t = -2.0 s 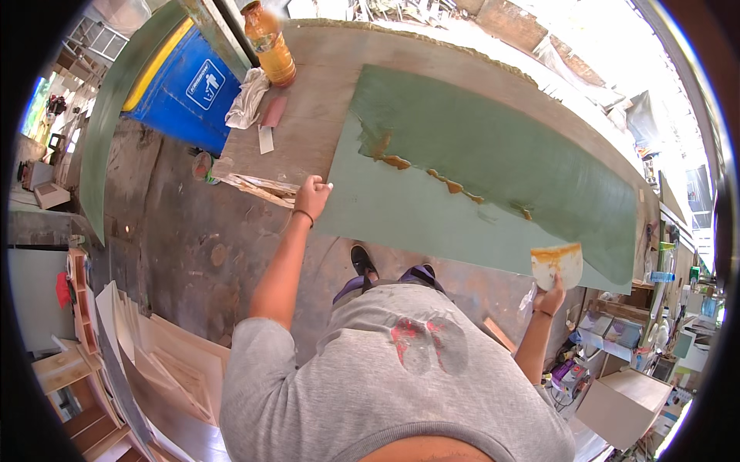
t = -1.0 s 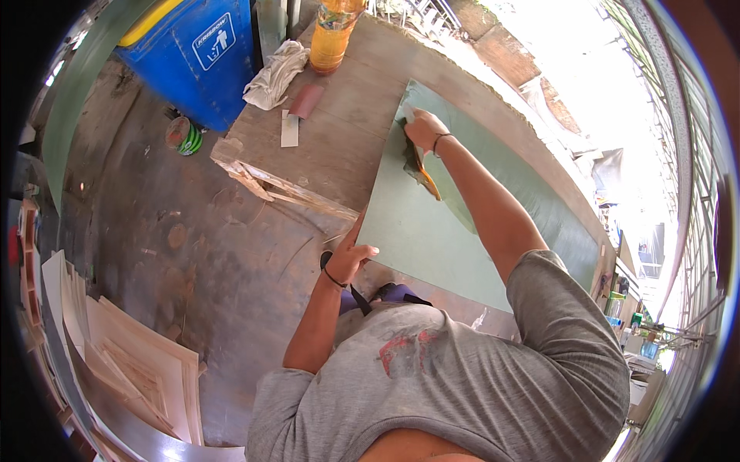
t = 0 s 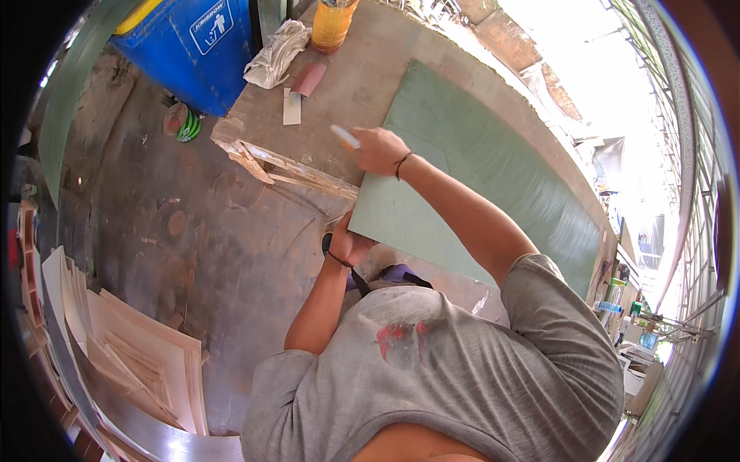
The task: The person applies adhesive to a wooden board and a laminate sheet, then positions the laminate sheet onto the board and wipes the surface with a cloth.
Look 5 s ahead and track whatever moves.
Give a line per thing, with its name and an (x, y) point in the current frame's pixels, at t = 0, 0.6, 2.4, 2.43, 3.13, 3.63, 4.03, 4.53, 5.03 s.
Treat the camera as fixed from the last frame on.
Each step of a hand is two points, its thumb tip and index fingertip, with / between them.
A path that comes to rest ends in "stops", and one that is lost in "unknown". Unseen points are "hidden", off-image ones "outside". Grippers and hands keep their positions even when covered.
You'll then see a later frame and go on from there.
white plastic glue spreader: (346, 137) (411, 168) (361, 253) (361, 266) (392, 287) (447, 226) (495, 222) (453, 305) (485, 253)
left hand: (355, 209)/(374, 202) (337, 230)/(354, 223) (342, 348)/(359, 342) (345, 348)/(361, 342) (367, 350)/(379, 343) (377, 346)/(389, 343) (364, 357)/(368, 344) (408, 368)/(414, 361) (417, 373)/(423, 368)
right hand: (356, 151)/(355, 142) (420, 189)/(413, 166) (382, 271)/(366, 258) (386, 278)/(369, 266) (414, 289)/(406, 281) (465, 246)/(450, 233) (504, 231)/(493, 219) (475, 295)/(456, 292) (500, 262)/(487, 252)

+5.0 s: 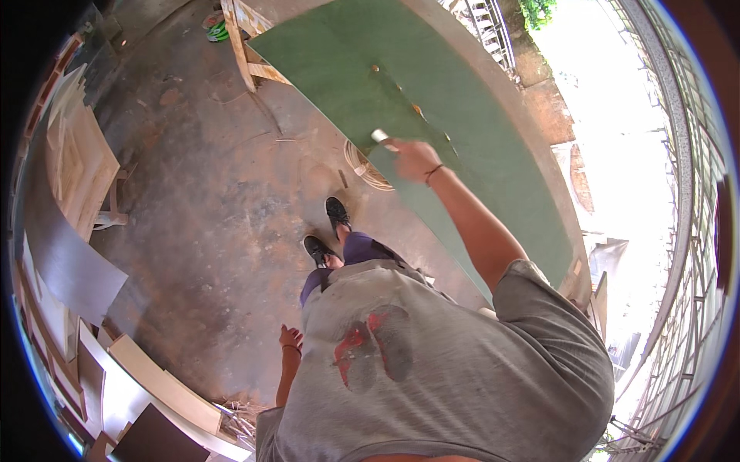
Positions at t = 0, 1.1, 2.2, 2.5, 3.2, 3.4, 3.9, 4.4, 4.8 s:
white plastic glue spreader: (384, 140) (364, 60) (371, 197) (465, 191) (465, 207) (395, 254) (430, 250) (466, 268) (500, 274)
left hand: (280, 320)/(294, 324) (266, 317)/(280, 317) (270, 287)/(279, 294) (273, 290)/(281, 298) (288, 305)/(295, 312) (295, 314)/(302, 319) (317, 349)/(323, 351) (326, 339)/(329, 342) (325, 343)/(328, 346)
right hand: (402, 162)/(389, 144) (392, 67)/(370, 60) (403, 215)/(389, 200) (472, 213)/(463, 203) (471, 230)/(463, 213) (414, 267)/(400, 252) (441, 274)/(434, 261) (474, 288)/(467, 274) (500, 295)/(494, 280)

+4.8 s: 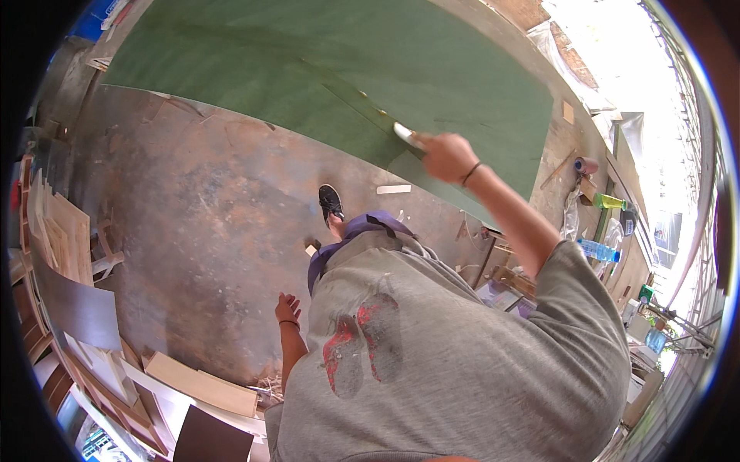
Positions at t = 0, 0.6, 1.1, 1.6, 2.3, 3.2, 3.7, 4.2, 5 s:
white plastic glue spreader: (407, 135) (410, 204) (467, 192) (466, 233) (505, 218) (487, 206) (316, 50) (253, 44) (446, 158)
left hand: (280, 292)/(291, 294) (314, 312)/(323, 312) (332, 319)/(341, 319) (353, 313)/(361, 314) (381, 318)/(392, 315) (392, 325)/(399, 322) (395, 317)/(399, 319) (375, 311)/(380, 315) (375, 305)/(383, 307)
right hand: (421, 164)/(405, 146) (435, 210)/(414, 194) (482, 212)/(464, 195) (492, 236)/(472, 226) (526, 224)/(509, 219) (513, 204)/(497, 200) (336, 50)/(320, 42) (275, 28)/(258, 35) (475, 158)/(451, 161)

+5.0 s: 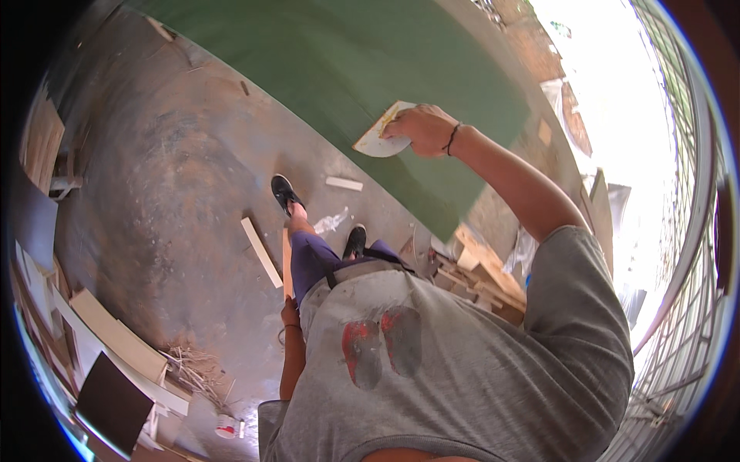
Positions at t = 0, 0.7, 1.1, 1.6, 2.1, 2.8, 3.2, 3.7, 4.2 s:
white plastic glue spreader: (384, 132) (472, 227) (448, 201) (440, 203) (432, 253) (202, 136) (152, 39) outside hidden
left hand: (287, 291)/(297, 297) (304, 304)/(310, 309) (301, 307)/(310, 311) (300, 302)/(308, 305) (296, 300)/(294, 298) (244, 302)/(259, 300) (202, 263)/(217, 263) (167, 205)/(179, 208) (96, 157)/(107, 158)
right hand: (418, 139)/(389, 136) (488, 237)/(468, 231) (466, 219)/(451, 204) (451, 222)/(443, 208) (453, 270)/(441, 253) (234, 124)/(233, 105) (184, 19)/(176, 24) outside unknown

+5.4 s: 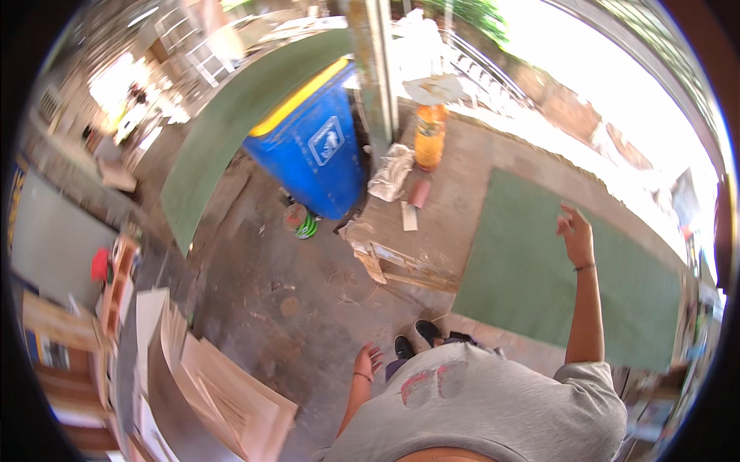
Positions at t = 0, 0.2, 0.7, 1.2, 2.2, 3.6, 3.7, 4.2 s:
glue-coated green laminate sheet: (584, 283) (584, 283) (605, 299) (626, 309) (626, 330) outside outside hidden
left hand: (366, 344)/(373, 344) (382, 320)/(392, 324) (428, 264)/(433, 275) (463, 243)/(483, 252) (531, 237)/(545, 256) (611, 428)/(596, 439) (609, 438)/(593, 450) outside
right hand: (561, 221)/(561, 205) (590, 316)/(600, 301) (596, 372)/(591, 370) (619, 359)/(612, 341) (640, 404)/(645, 386) outside outside outside

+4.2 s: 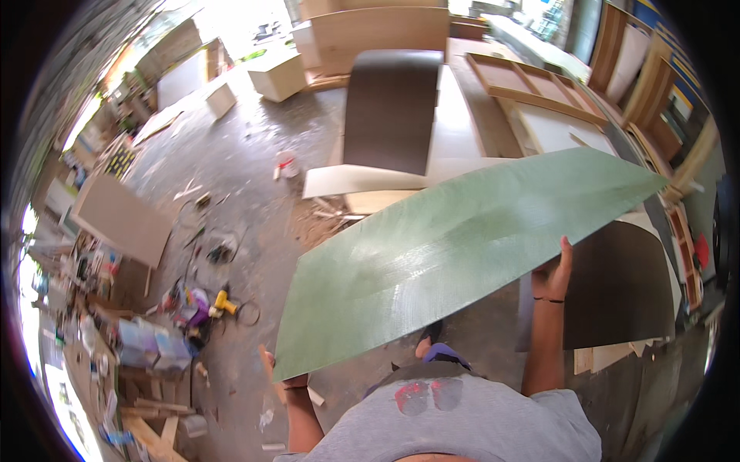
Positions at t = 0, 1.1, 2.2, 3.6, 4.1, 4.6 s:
glue-coated green laminate sheet: (457, 240) (546, 128) (539, 120) (567, 171) stops
left hand: (263, 355)/(283, 336) (415, 134)/(434, 137) (451, 110)/(457, 117) (461, 205)/(452, 225) (446, 241)/(446, 248) (451, 303)/(451, 301)
right hand: (564, 237)/(551, 228) (618, 164)/(616, 164) (570, 156)/(565, 155) (519, 181)/(520, 187) (418, 178)/(417, 179) (361, 271)/(359, 272)

